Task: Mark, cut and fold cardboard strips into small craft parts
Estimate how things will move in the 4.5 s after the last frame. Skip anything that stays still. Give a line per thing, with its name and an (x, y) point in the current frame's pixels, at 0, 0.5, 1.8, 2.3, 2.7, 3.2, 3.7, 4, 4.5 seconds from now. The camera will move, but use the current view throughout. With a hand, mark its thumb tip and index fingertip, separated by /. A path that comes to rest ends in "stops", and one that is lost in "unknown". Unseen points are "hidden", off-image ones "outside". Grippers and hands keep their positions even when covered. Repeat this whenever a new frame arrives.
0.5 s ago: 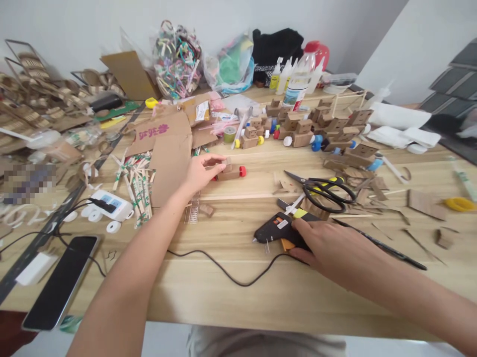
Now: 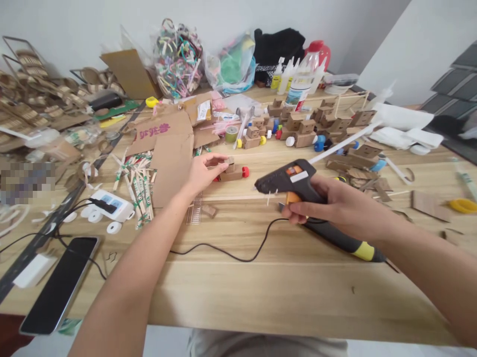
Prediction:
small folded cardboard piece: (230, 161) (229, 159) (230, 159) (231, 159) (231, 159) (230, 160) (220, 152) stops
black hot glue gun: (297, 179) (265, 153) (261, 151) (262, 152) (263, 154) (263, 155) (253, 146) (247, 148) (247, 150)
left hand: (229, 166)/(227, 160) (228, 164)/(226, 159) (230, 165)/(228, 160) (229, 165)/(227, 160) (230, 165)/(227, 160) (230, 165)/(227, 160) (220, 155)/(217, 152) stops
right hand: (283, 208)/(292, 205) (251, 165)/(259, 174) (253, 158)/(258, 169) (254, 160)/(260, 172) (254, 161)/(259, 172) (253, 162)/(260, 174) (244, 158)/(254, 164) (239, 159)/(252, 172) (240, 160)/(253, 177)

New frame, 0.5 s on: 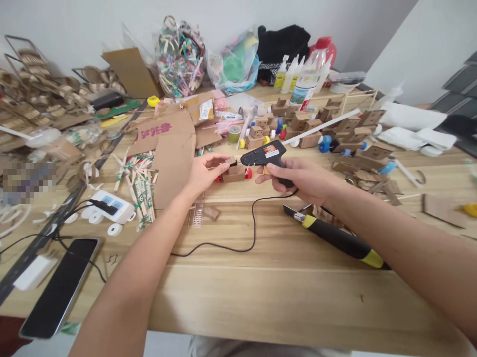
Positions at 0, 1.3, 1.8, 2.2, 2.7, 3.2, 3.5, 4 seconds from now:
small folded cardboard piece: (232, 160) (233, 160) (234, 160) (234, 160) (233, 161) (222, 153) stops
black hot glue gun: (271, 155) (266, 152) (266, 153) (267, 154) (267, 156) (257, 147) (251, 149) (251, 150)
left hand: (231, 165)/(229, 160) (233, 166)/(230, 161) (232, 166)/(230, 161) (233, 166)/(230, 161) (233, 166)/(229, 161) (223, 156)/(219, 152) stops
right hand: (256, 167)/(263, 176) (256, 159)/(262, 171) (257, 161)/(264, 173) (258, 162)/(263, 174) (257, 163)/(264, 176) (248, 159)/(258, 166) (242, 160)/(256, 173) (243, 161)/(257, 179)

